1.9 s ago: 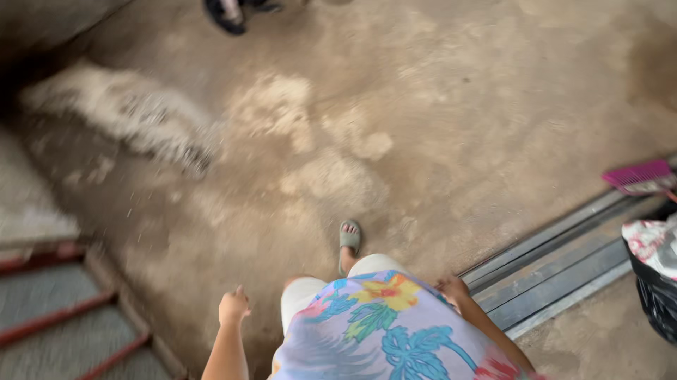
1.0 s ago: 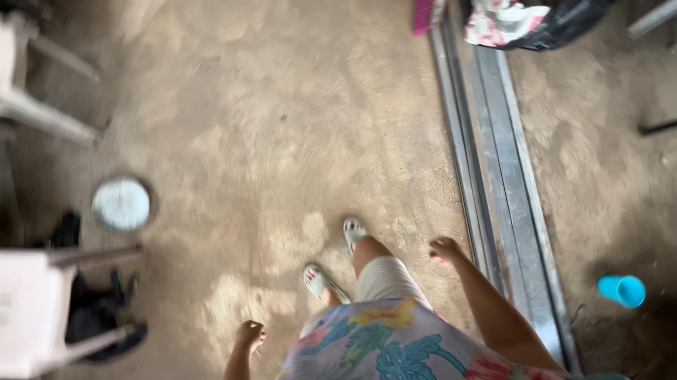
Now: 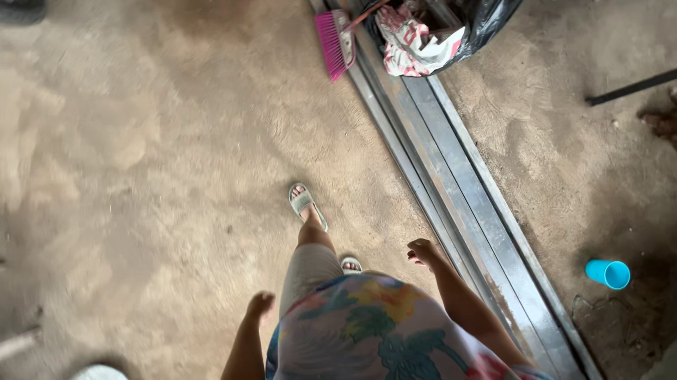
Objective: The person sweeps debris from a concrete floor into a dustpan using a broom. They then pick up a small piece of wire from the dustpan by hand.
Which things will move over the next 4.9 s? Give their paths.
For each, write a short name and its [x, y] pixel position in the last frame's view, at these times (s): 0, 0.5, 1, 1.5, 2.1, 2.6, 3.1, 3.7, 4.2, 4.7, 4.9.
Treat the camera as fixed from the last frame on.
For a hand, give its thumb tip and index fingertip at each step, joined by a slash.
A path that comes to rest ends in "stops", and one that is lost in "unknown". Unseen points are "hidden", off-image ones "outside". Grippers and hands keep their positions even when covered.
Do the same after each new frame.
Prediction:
pink broom with orange handle: [349, 28] [349, 28] [349, 28] [338, 41] [322, 58] [279, 72] [244, 227] [201, 163] [135, 224] [116, 248] [110, 190]
left hand: [280, 287]/[280, 296] [255, 115]/[252, 119] [324, 104]/[324, 112] [311, 127]/[313, 138] [321, 98]/[325, 108] [299, 151]/[303, 154] [276, 256]/[280, 255] [228, 270]/[232, 267] [181, 273]/[184, 268] [127, 372]/[137, 367] [129, 361]/[139, 356]
right hand: [405, 241]/[404, 243] [392, 120]/[392, 126] [438, 12]/[440, 13] unknown

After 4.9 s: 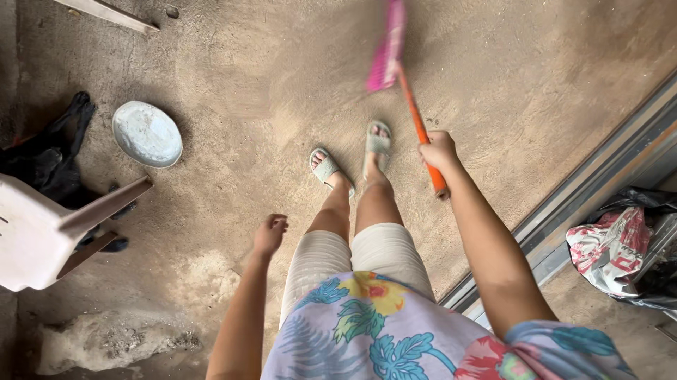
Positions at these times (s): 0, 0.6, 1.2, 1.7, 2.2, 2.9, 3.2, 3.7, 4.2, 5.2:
pink broom with orange handle: [401, 76] [314, 126] [454, 12] [266, 25] outside outside outside outside outside [349, 207]
left hand: [282, 221]/[284, 220] [290, 161]/[292, 160] [312, 141]/[313, 139] [251, 65]/[255, 67] [249, 43]/[253, 46] [222, 40]/[226, 44] [274, 23]/[275, 27] outside/[319, 5] outside [441, 2]/[433, 8]
right hand: [418, 152]/[415, 148] [359, 172]/[356, 164] [455, 123]/[457, 112] [294, 81]/[296, 74] [388, 87]/[399, 78] [351, 16]/[350, 15] outside [412, 33]/[406, 27] [523, 52]/[522, 52] [351, 183]/[347, 185]

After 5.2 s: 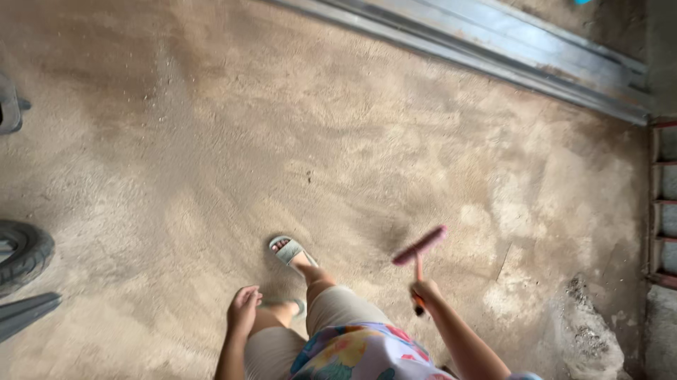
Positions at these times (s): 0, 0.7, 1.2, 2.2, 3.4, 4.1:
pink broom with orange handle: [419, 259] [315, 190] [401, 258] [450, 234] [383, 179] [307, 195]
left hand: [255, 290]/[258, 287] [232, 334]/[235, 334] [236, 307]/[240, 304] [238, 305]/[240, 301] [238, 318]/[240, 317] [213, 293]/[211, 294]
right hand: [406, 286]/[408, 290] [381, 258]/[376, 257] [388, 286]/[393, 286] [437, 272]/[440, 274] [396, 235]/[395, 235] [300, 221]/[304, 224]

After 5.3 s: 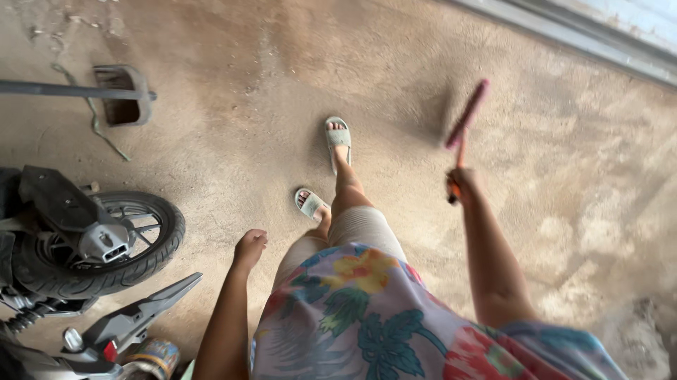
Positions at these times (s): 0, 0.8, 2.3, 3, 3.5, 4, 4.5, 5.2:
pink broom with orange handle: [462, 139] [511, 68] [382, 110] [281, 85] [189, 96] [226, 92] [153, 90] [249, 55]
gray long-handled dustpan: [118, 94] [118, 94] [118, 94] [118, 94] hidden hidden hidden [132, 96]
left hand: [266, 234]/[267, 231] [277, 180]/[277, 180] [267, 190]/[269, 190] [19, 105]/outside unknown
right hand: [443, 171]/[443, 174] [486, 123]/[488, 122] [389, 155]/[395, 157] [318, 161]/[315, 161] [226, 121]/[226, 121] [275, 158]/[278, 158] [195, 101]/[194, 102] [286, 115]/[284, 118]

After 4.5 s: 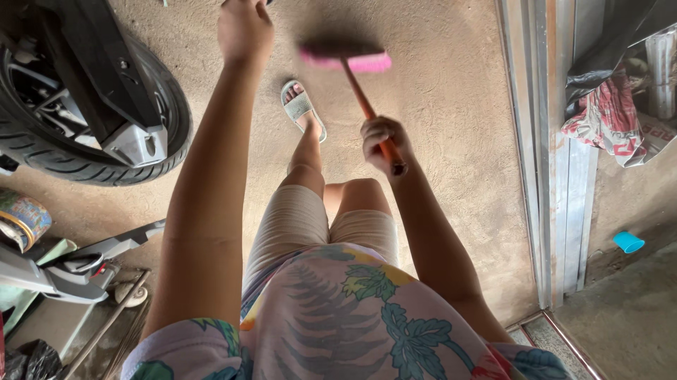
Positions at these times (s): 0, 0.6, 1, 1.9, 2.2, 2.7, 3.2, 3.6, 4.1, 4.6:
pink broom with orange handle: [349, 74] [438, 118] outside outside outside outside outside outside outside outside
gray long-handled dustpan: hidden outside outside outside outside [281, 77] [288, 163] [262, 123] [243, 84] [255, 109]
left hand: [259, 3]/[259, 5] outside outside outside [267, 29]/[262, 16] [292, 186]/[282, 176] [303, 242]/[295, 235] [273, 218]/[266, 209] [261, 217]/[252, 206] [245, 192]/[242, 184]
right hand: [379, 123]/[381, 128] [427, 191]/[425, 194] [429, 96]/[436, 98] [449, 80]/[447, 72] [464, 42]/[458, 21] [387, 46]/[361, 28] outside outside [434, 13]/[425, 12] [496, 32]/outside

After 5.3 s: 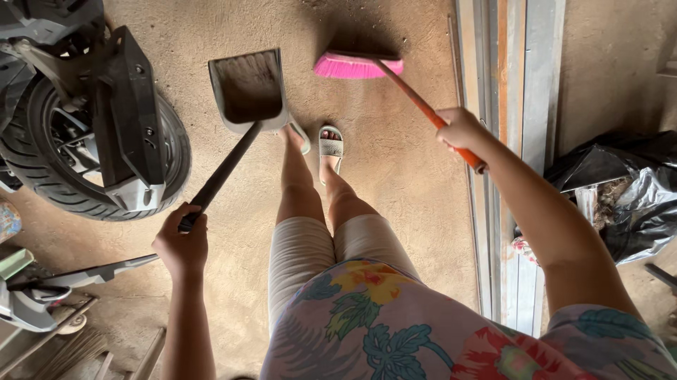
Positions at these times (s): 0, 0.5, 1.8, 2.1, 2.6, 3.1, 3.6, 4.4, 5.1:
pink broom with orange handle: [386, 71] [387, 114] [391, 164] [384, 88] [399, 89] [404, 142] [386, 81] outside outside
gray long-handled dustpan: [251, 93] [224, 74] [194, 45] [201, 40] [198, 55] outside outside outside outside
left hand: [200, 217]/[196, 210] [169, 153]/[168, 149] [156, 125]/[156, 117] [149, 135]/[149, 128] [143, 117]/[148, 112] [90, 30]/[93, 24] outside outside outside
right hand: [442, 144]/[434, 117] [450, 212]/[446, 181] [447, 244]/[443, 218] [441, 168]/[437, 146] [449, 204]/[455, 178] [397, 193]/[400, 197] [366, 136]/[373, 141] [249, 5]/[266, 5] [302, 51]/[326, 50]

